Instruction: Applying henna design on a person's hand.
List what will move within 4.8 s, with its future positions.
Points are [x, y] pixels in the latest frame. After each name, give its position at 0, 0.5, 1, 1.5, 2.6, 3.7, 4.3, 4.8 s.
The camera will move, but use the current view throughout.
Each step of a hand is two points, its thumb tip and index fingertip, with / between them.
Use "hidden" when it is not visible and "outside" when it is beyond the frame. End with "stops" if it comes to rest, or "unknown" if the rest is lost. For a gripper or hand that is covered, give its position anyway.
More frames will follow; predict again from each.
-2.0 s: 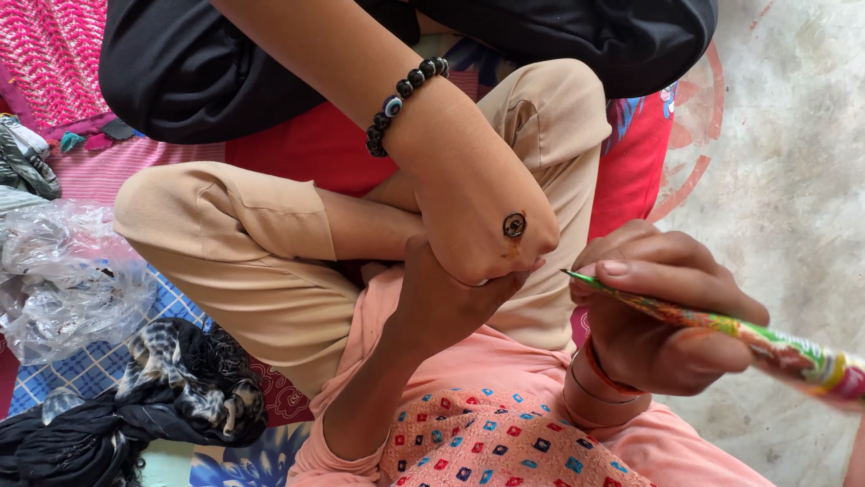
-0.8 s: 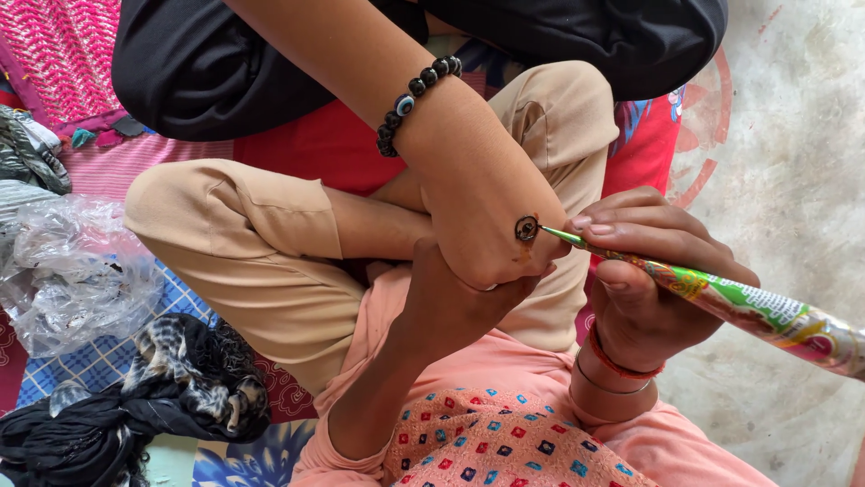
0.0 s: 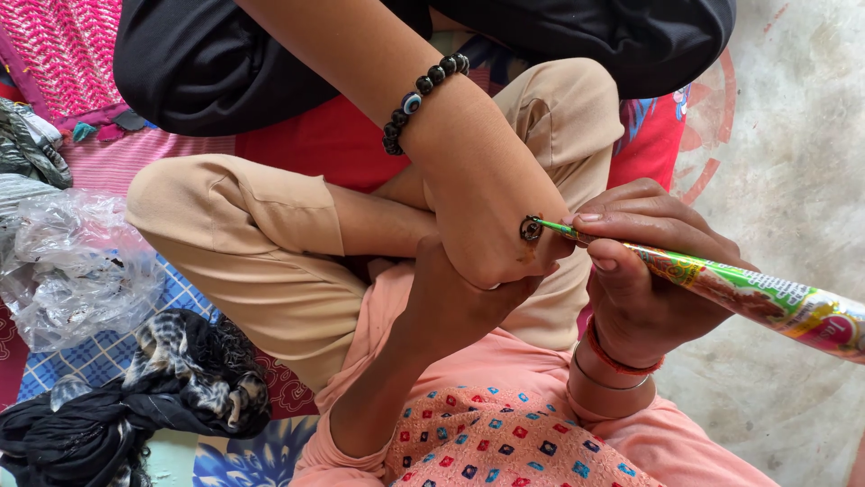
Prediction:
green patterned henna cone: [727, 285] [724, 276] [725, 274] [728, 273] [730, 277] [747, 264] [725, 258] [719, 261]
right hand: [603, 245]/[601, 218] [601, 234]/[601, 212] [610, 231]/[608, 209] [608, 229]/[606, 211] [609, 234]/[618, 214] [644, 260]/[638, 231] [601, 236]/[610, 206] [581, 225]/[604, 204]

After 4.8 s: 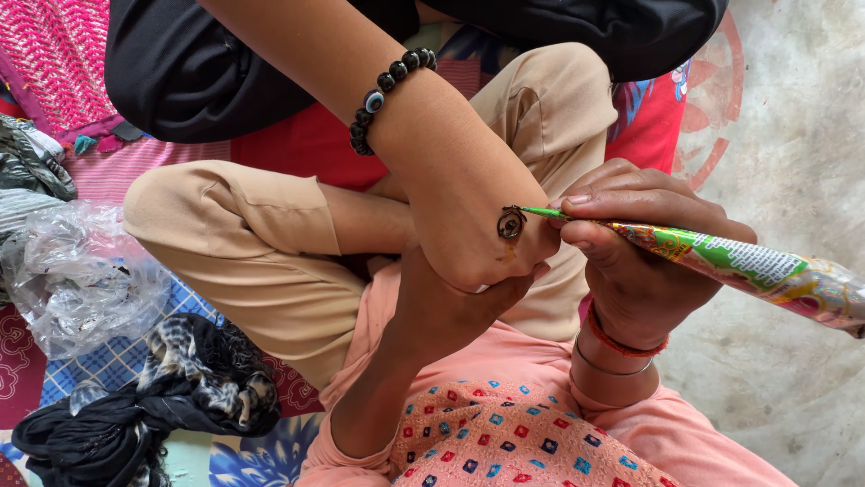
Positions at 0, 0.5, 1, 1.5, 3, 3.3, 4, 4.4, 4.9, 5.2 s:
green patterned henna cone: [705, 253] [711, 253] [716, 260] [713, 265] [681, 295] [678, 296] [670, 288] [671, 284] [680, 275] [685, 267]
left hand: [539, 272]/[531, 236] [536, 270]/[529, 237] [539, 269]/[532, 238] [537, 269]/[528, 238] [532, 261]/[526, 240] [532, 263]/[527, 243] [536, 268]/[527, 242] [537, 271]/[524, 237] [538, 276]/[530, 257] [537, 273]/[526, 251]
right hand: [563, 220]/[586, 198] [572, 221]/[593, 194] [586, 235]/[607, 205] [583, 237]/[601, 211] [542, 262]/[569, 229] [537, 265]/[565, 229] [529, 252]/[559, 223] [532, 243]/[559, 219] [544, 231]/[571, 212] [550, 219]/[577, 203]

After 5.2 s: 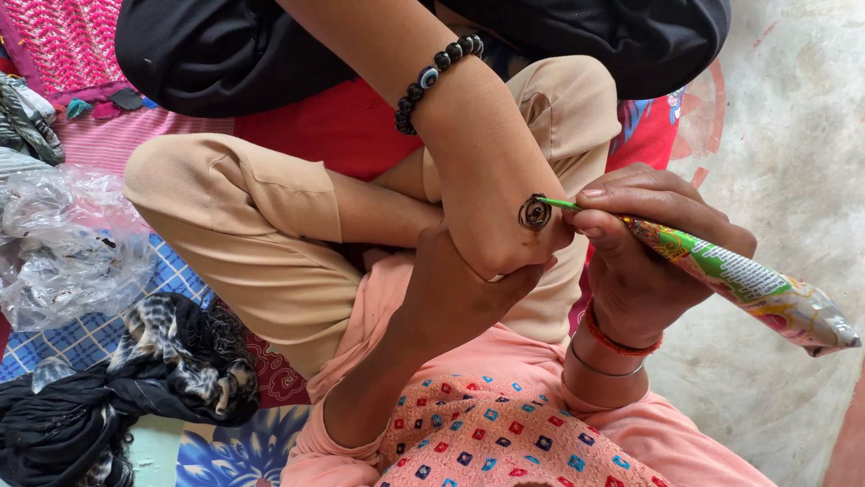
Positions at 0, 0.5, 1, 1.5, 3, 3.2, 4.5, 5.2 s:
green patterned henna cone: [699, 258] [698, 260] [696, 267] [702, 259] [691, 274] [690, 276] stops
right hand: [574, 208]/[599, 196] [573, 204]/[598, 196] [564, 213]/[591, 198] [582, 204]/[601, 199] [562, 225]/[590, 205] [558, 226]/[587, 207] [562, 239]/[588, 215] [569, 240]/[593, 220]

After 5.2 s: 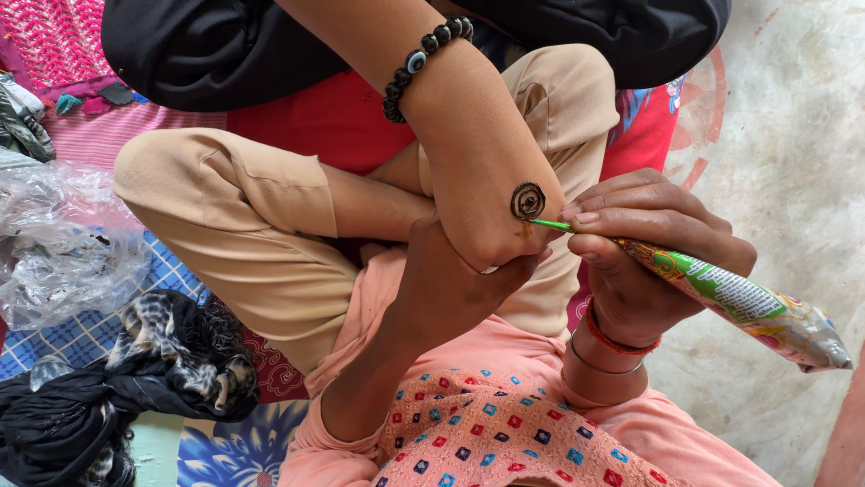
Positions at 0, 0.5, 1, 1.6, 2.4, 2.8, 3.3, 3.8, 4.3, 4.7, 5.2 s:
green patterned henna cone: [693, 277] [700, 275] [696, 278] [697, 277] [709, 268] [717, 262] [718, 255] [721, 248] [716, 242] stops
right hand: [567, 236]/[591, 216] [580, 235]/[601, 211] [572, 234]/[594, 214] [576, 237]/[596, 212] [594, 230]/[607, 209] [599, 227]/[615, 206] [605, 215]/[615, 195] [615, 213]/[623, 196] [612, 207]/[613, 195] [606, 202]/[608, 191] [602, 198]/[607, 187]

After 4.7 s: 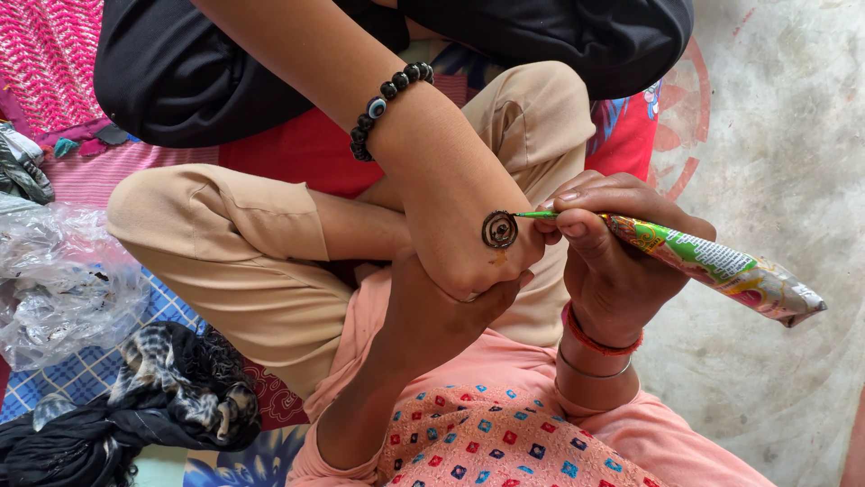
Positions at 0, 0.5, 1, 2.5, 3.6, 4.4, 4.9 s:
green patterned henna cone: [674, 248] [674, 246] [671, 251] [691, 241] [692, 226] stops
right hand: [571, 216]/[575, 204] [566, 212]/[572, 200] [546, 217]/[559, 203] [569, 223]/[575, 198] [554, 214]/[565, 190] stops

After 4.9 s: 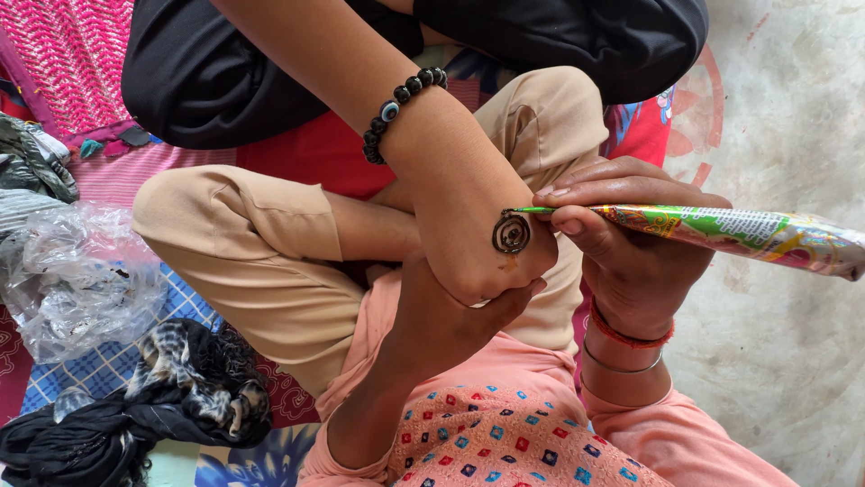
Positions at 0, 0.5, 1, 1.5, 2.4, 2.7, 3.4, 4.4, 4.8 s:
green patterned henna cone: [696, 226] [698, 226] [703, 228] [707, 232] [709, 239] [708, 245] [700, 264] [698, 269] [699, 262]
right hand: [556, 213]/[569, 197] [562, 214]/[571, 198] [569, 214]/[578, 199] [576, 221]/[584, 206] [578, 225]/[581, 217] [582, 231]/[585, 226] [567, 253]/[574, 229] [559, 255]/[574, 229] [567, 248]/[575, 227]

